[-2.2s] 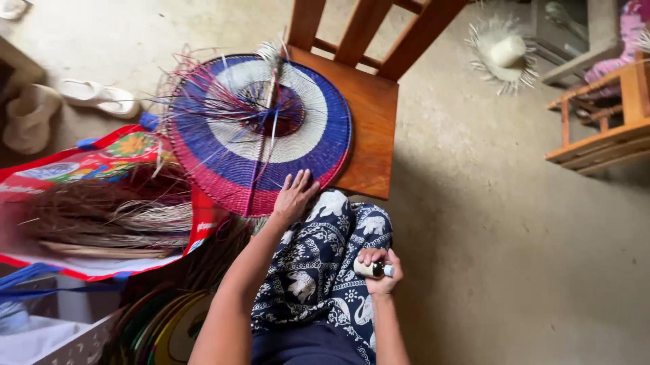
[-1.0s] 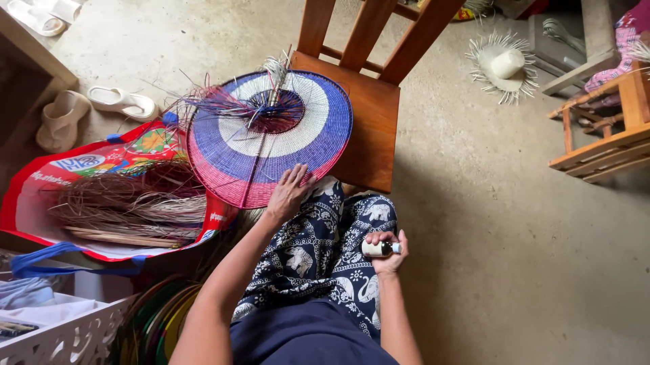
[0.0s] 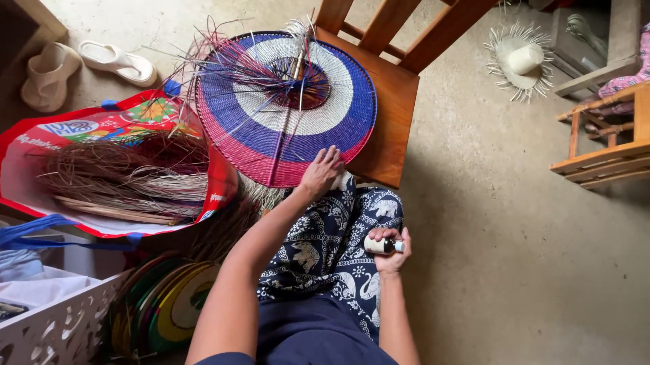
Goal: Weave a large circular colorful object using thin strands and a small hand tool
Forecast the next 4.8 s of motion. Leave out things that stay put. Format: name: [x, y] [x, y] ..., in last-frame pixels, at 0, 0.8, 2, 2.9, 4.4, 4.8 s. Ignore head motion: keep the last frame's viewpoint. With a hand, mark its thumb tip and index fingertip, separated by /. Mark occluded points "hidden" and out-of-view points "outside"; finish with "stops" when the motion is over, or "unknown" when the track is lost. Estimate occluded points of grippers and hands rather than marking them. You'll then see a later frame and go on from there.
round red, blue and white woven hat: [285, 106] [279, 104] [268, 100] [260, 78] [264, 87] [264, 91]
small brown bottle with white cap: [383, 245] [388, 244] [348, 122] [341, 122] [334, 76] [329, 69]
left hand: [334, 175]/[343, 164] [314, 184]/[327, 174] [290, 198]/[307, 179] [293, 58]/[289, 62] [312, 70]/[309, 75] [313, 71]/[311, 77]
right hand: [408, 228]/[386, 236] [411, 228]/[390, 235] [361, 103]/[342, 116] [350, 104]/[337, 117] [341, 63]/[329, 74] [338, 55]/[325, 66]

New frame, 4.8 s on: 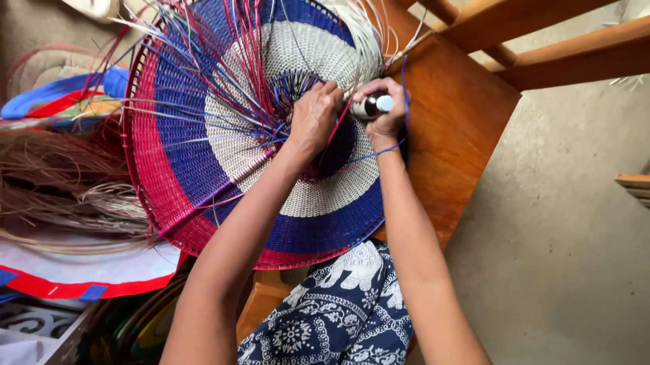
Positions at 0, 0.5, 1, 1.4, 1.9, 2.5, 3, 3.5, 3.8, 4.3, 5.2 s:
round red, blue and white woven hat: [259, 126] [256, 120] [260, 121] [263, 119] [263, 120] [265, 117] [267, 118] [267, 115] stops
small brown bottle with white cap: [371, 106] [373, 110] [386, 121] [405, 154] [398, 125] [385, 141] [394, 188] [383, 151] [384, 117] [400, 126] [404, 177]
left hand: [344, 97]/[339, 105] [346, 96]/[341, 102] [344, 94]/[342, 98] [343, 94]/[341, 99] [341, 91]/[339, 97] [341, 92]/[339, 96] [346, 90]/[343, 96] [344, 89]/[340, 95] stops
right hand: [391, 85]/[366, 98] [398, 90]/[369, 103] [408, 98]/[380, 109] [422, 134]/[400, 142] [420, 100]/[394, 107] [407, 124]/[382, 131] [414, 164]/[383, 173] [406, 126]/[380, 135] [407, 106]/[381, 112] [426, 111]/[398, 115] [424, 162]/[399, 167]

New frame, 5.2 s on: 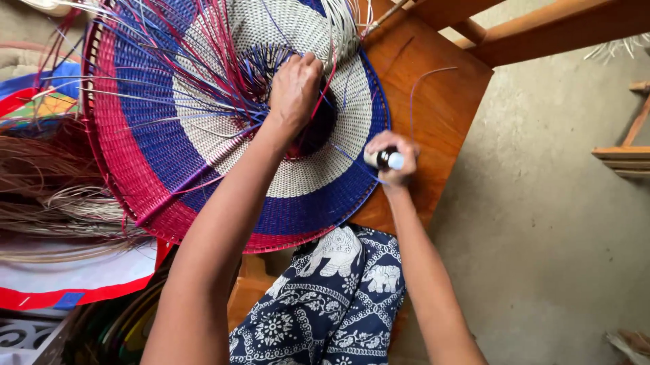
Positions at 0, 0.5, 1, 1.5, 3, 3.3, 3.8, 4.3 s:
round red, blue and white woven hat: [237, 101] [237, 104] [239, 104] [239, 102] [236, 100] [237, 102] [244, 99] [258, 119]
small brown bottle with white cap: [383, 159] [379, 106] [373, 157] [365, 127] [367, 141] [382, 121] [383, 182] [400, 194]
left hand: [314, 71]/[312, 76] [315, 70]/[314, 76] [316, 71]/[317, 76] [317, 72]/[319, 76] [311, 69]/[314, 74] [316, 70]/[316, 75] [306, 81]/[309, 75] [155, 203]/[147, 192]
right hand: [401, 143]/[377, 149] [400, 78]/[371, 89] [385, 132]/[365, 143] [384, 108]/[356, 115] [382, 117]/[361, 125] [403, 103]/[378, 108] [404, 165]/[378, 175] [424, 170]/[399, 177]

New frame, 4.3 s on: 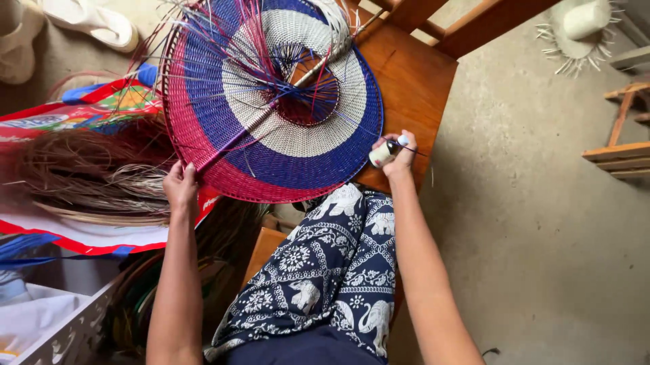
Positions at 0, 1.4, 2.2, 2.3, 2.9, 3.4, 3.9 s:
round red, blue and white woven hat: [272, 97] [257, 82] [258, 77] [260, 76] [260, 72] [260, 66] [259, 63]
small brown bottle with white cap: [387, 151] [411, 264] [408, 265] [409, 267] [412, 243] [351, 127] [355, 118]
left hand: [193, 160]/[186, 154] [320, 170]/[309, 171] [328, 167]/[316, 172] [327, 168]/[313, 173] [331, 165]/[313, 171] [327, 162]/[309, 171] [356, 171]/[359, 151]
right hand: [404, 128]/[385, 136] [434, 247]/[412, 250] [433, 249]/[411, 254] [435, 252]/[412, 257] [438, 227]/[412, 229] [365, 105]/[346, 117] [362, 102]/[349, 111]

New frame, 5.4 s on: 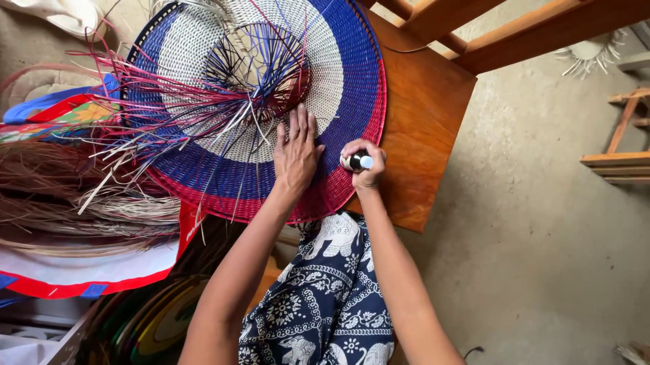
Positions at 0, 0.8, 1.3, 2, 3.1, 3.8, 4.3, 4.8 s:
round red, blue and white woven hat: [254, 96] [252, 99] [250, 97] [257, 93] [255, 92] [260, 103] [266, 124] [256, 244]
small brown bottle with white cap: [355, 161] [356, 162] [355, 161] [358, 160] [361, 124] [358, 193] [370, 214] [387, 287]
left hand: [324, 148]/[312, 115] [348, 128]/[327, 92] [358, 107]/[328, 63] [332, 165]/[329, 140] [338, 206]/[350, 184] [298, 223]/[291, 205] [247, 220]/[238, 211] [209, 343]/[205, 347]
right hand: [368, 146]/[350, 155] [368, 147]/[349, 156] [366, 148]/[349, 155] [369, 144]/[349, 152] [378, 105]/[354, 114] [351, 171]/[345, 176] [368, 189]/[365, 196] [383, 264]/[383, 270]

